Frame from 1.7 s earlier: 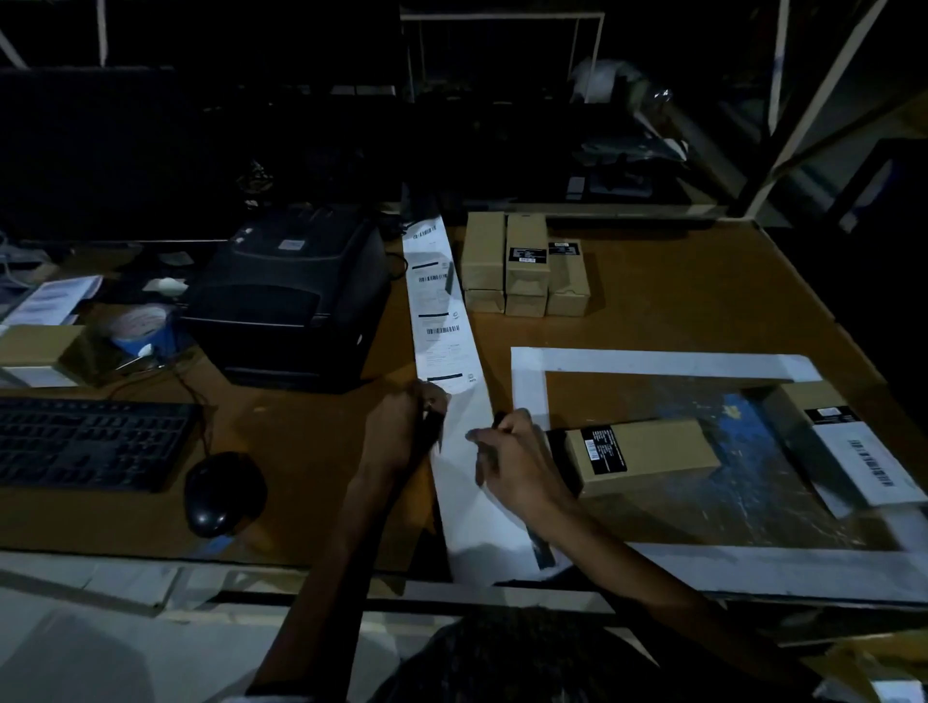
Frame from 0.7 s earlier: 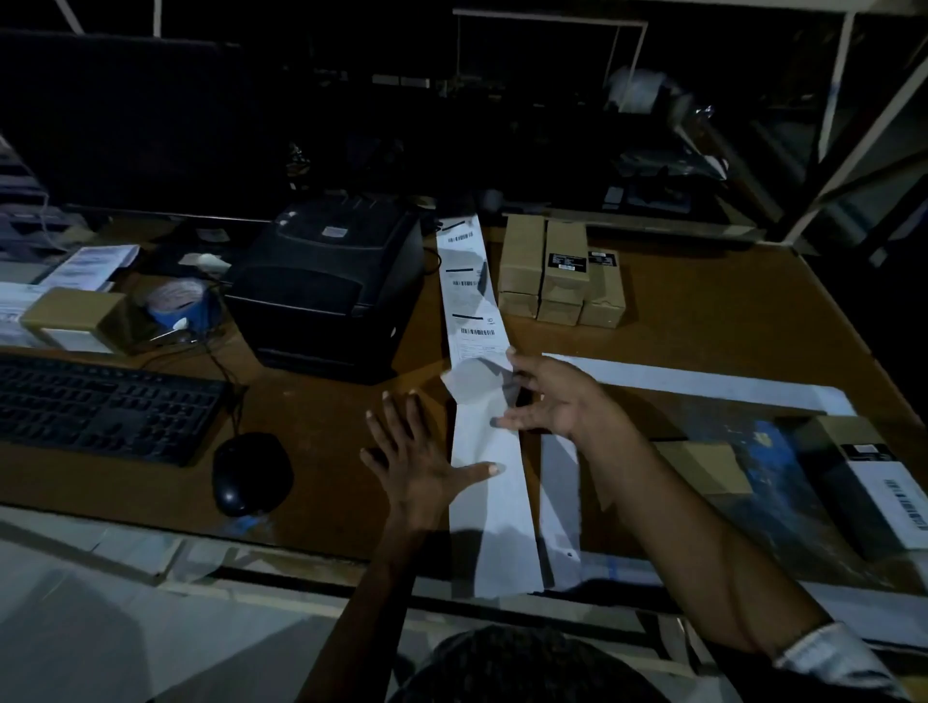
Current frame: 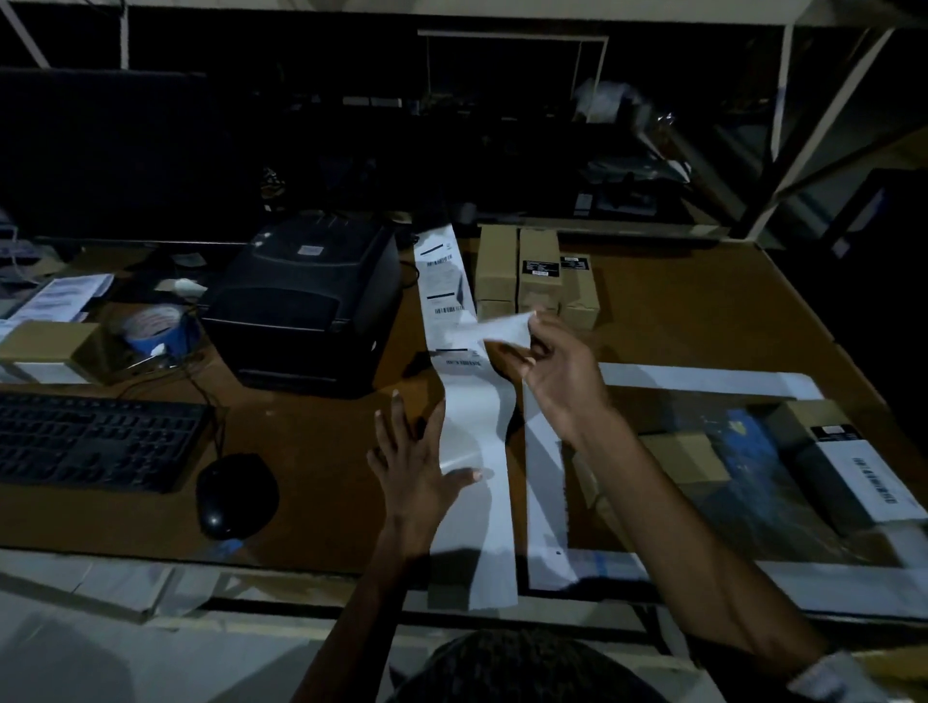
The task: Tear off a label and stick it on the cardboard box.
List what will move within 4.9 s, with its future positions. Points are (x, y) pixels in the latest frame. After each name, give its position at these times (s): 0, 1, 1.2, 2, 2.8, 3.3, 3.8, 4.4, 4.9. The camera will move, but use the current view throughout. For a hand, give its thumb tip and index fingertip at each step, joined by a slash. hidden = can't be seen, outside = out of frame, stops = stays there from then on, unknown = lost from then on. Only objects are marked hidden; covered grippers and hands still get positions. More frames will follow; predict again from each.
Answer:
white barcode shipping label: (490, 333) (703, 496) (722, 496) (670, 460) (676, 467) (675, 472) stops
left hand: (492, 466)/(433, 401) (691, 420)/(683, 427) (712, 420)/(704, 430) (658, 403)/(662, 407) (667, 409)/(661, 418) (665, 418)/(657, 419) (665, 420)/(660, 421) (662, 421)/(655, 419) (659, 421)/(649, 424)
right hand: (522, 327)/(521, 319) (728, 519)/(738, 549) (731, 531)/(723, 541) (691, 489)/(690, 481) (693, 492)/(702, 486) stops

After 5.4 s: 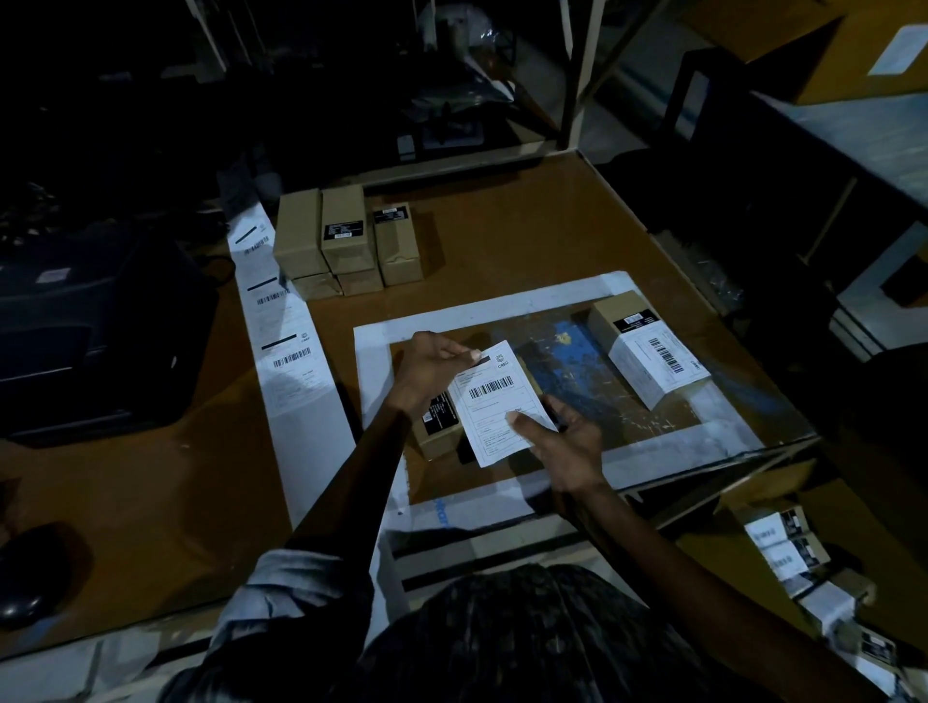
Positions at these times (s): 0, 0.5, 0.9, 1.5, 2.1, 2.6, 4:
left hand: (479, 355)/(476, 361) (478, 357)/(475, 363) (481, 360)/(479, 363) (474, 370)/(431, 342) (449, 379)/(421, 363) (446, 378)/(418, 364) (472, 368)/(461, 366)
right hand: (510, 421)/(520, 406) (513, 421)/(521, 406) (511, 424)/(523, 408) (516, 417)/(529, 411) (457, 432)/(458, 380) (496, 389)/(511, 346) (484, 383)/(473, 350)

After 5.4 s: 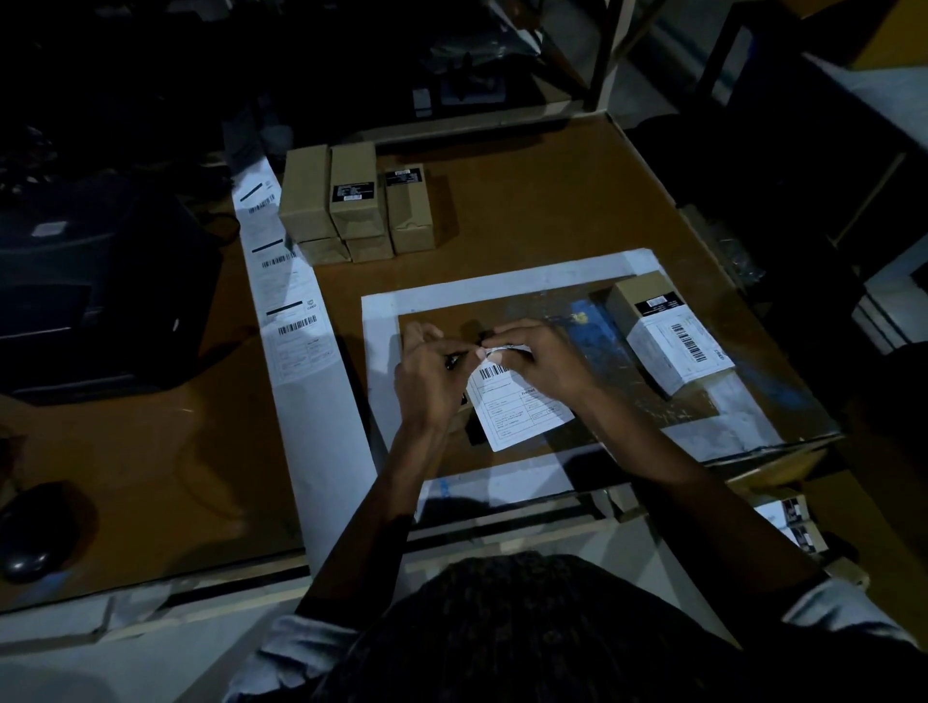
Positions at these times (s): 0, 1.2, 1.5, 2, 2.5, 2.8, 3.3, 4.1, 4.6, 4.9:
white barcode shipping label: (513, 399) (512, 396) (512, 393) (513, 392) (514, 392) (513, 393) (497, 347) (473, 291) (477, 317) (476, 316)
small cardboard box with black sticker: (487, 387) (488, 386) (486, 386) (487, 384) (488, 382) (490, 383) (483, 360) (471, 330) stops
left hand: (478, 351)/(469, 348) (461, 351)/(455, 358) (458, 348)/(459, 357) (458, 345)/(460, 362) (465, 364)/(470, 359) (470, 430)/(462, 351) (455, 384)/(451, 299) (439, 332)/(422, 265) (436, 336)/(425, 272) (440, 347)/(439, 264)
right hand: (493, 358)/(484, 343) (500, 344)/(490, 340) (504, 343)/(508, 338) (514, 346)/(505, 337) (537, 338)/(518, 321) (547, 413)/(539, 341) (545, 370)/(515, 322) (507, 311)/(491, 296) (517, 317)/(502, 307) (515, 316)/(500, 308)

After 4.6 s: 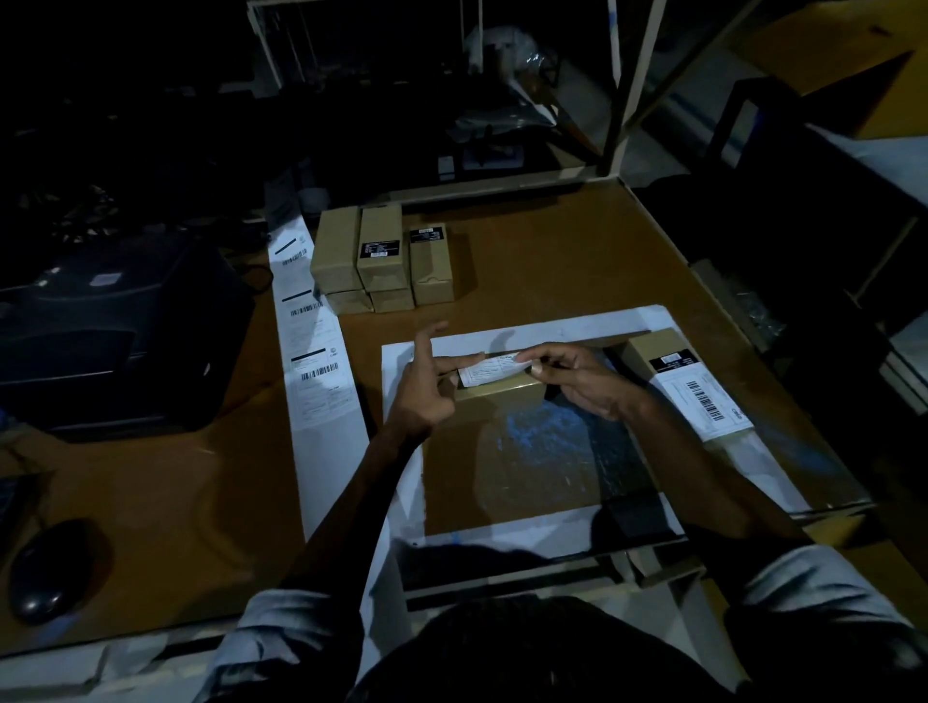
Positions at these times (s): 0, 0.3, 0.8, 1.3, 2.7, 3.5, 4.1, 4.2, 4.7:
white barcode shipping label: (493, 370) (492, 369) (496, 369) (503, 375) (509, 372) (513, 376) (499, 381) stops
left hand: (453, 387)/(443, 326) (456, 398)/(457, 319) (478, 413)/(471, 321) (458, 403)/(477, 353) (524, 379)/(501, 328) (527, 409)/(512, 339) (500, 395)/(475, 364) (495, 398)/(476, 363) (481, 403)/(477, 364)
right hand: (532, 371)/(517, 361) (530, 369)/(515, 362) (534, 365)/(521, 361) (539, 362)/(528, 373) (530, 352)/(521, 348) (514, 396)/(514, 356) stops

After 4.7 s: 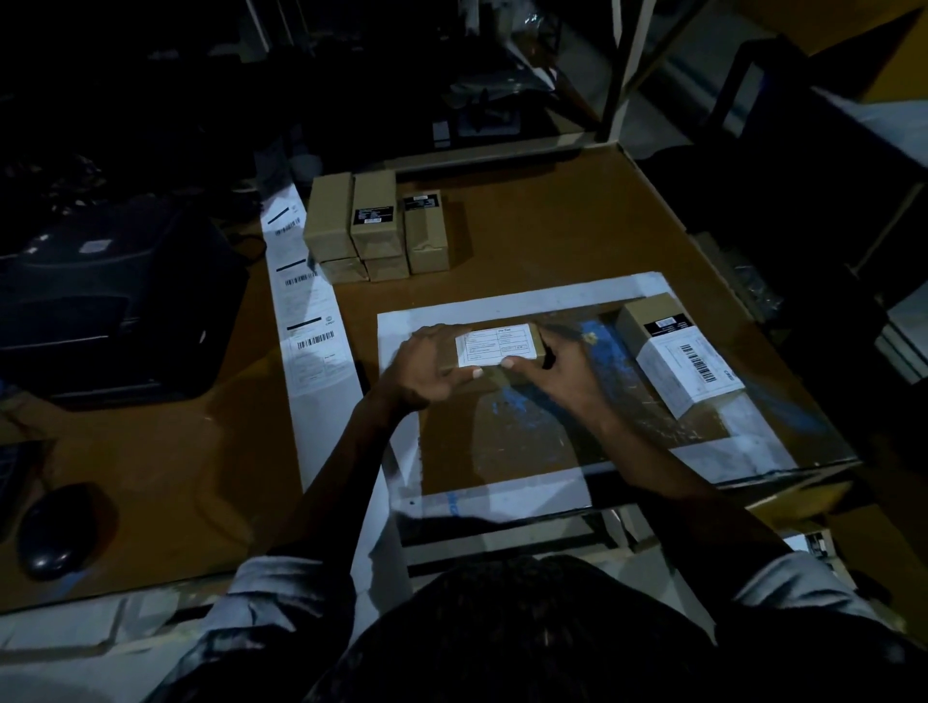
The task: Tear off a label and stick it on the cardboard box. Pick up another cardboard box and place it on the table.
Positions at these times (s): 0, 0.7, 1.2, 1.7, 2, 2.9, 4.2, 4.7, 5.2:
white barcode shipping label: (494, 345) (497, 345) (508, 382) (588, 379) (618, 369) (635, 351) hidden (668, 358) (668, 358)
small cardboard box with black sticker: (486, 354) (488, 353) (495, 380) (582, 375) (607, 360) (626, 340) hidden (662, 348) (662, 348)
small cardboard box with black sticker: (425, 230) (425, 230) (425, 230) (425, 230) (425, 230) (425, 230) (424, 224) (449, 235) (471, 337)
left hand: (477, 368)/(472, 329) (479, 370)/(471, 328) (472, 397)/(485, 347) (546, 387)/(547, 330) (603, 369)/(592, 349) (636, 367)/(635, 328) (433, 267)/(397, 227) (460, 274)/(414, 237) (502, 381)/(471, 344)
right hand: (508, 361)/(512, 335) (514, 364)/(513, 338) (554, 387)/(548, 372) (603, 408)/(645, 386) (620, 413)/(656, 396) (648, 398)/(663, 368) (425, 194)/(433, 186) (457, 208)/(459, 188) (471, 305)/(463, 288)

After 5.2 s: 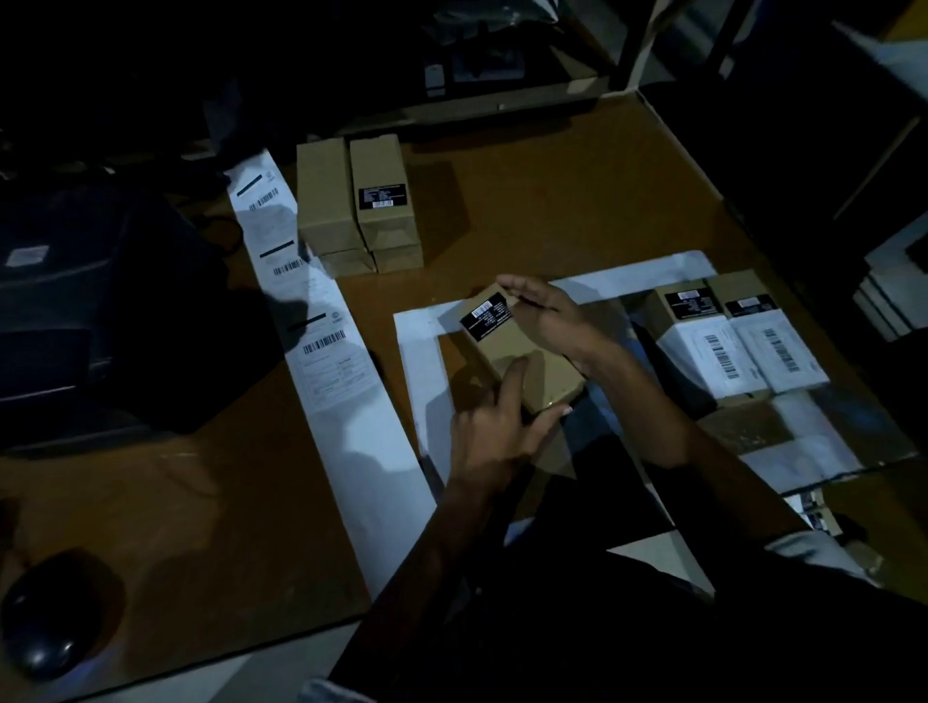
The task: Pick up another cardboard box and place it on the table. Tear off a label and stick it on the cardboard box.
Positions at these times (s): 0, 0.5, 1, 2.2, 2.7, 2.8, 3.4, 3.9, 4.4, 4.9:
long white label backing strip: (342, 403) (342, 403) (342, 403) (360, 416) (368, 413) (363, 413) (375, 408) (363, 409) stops
small cardboard box with black sticker: (519, 348) (520, 364) (547, 372) stops
white barcode shipping label: (331, 358) (331, 358) (331, 358) (306, 349) (329, 362) (327, 365) (333, 361) (325, 345) (301, 353) (298, 344)
left hand: (565, 403)/(521, 357) (499, 352)/(462, 314) (501, 397)/(498, 382) (340, 409)/(323, 390) (339, 406)/(340, 391) unknown
right hand: (509, 305)/(497, 283) (529, 429)/(562, 349) (611, 362)/(601, 338) (346, 406)/(345, 406) (364, 416)/(356, 420) (365, 418)/(355, 422) (399, 409)/(389, 394) (335, 452)/(324, 414) (341, 450)/(323, 417) (334, 446)/(315, 412)

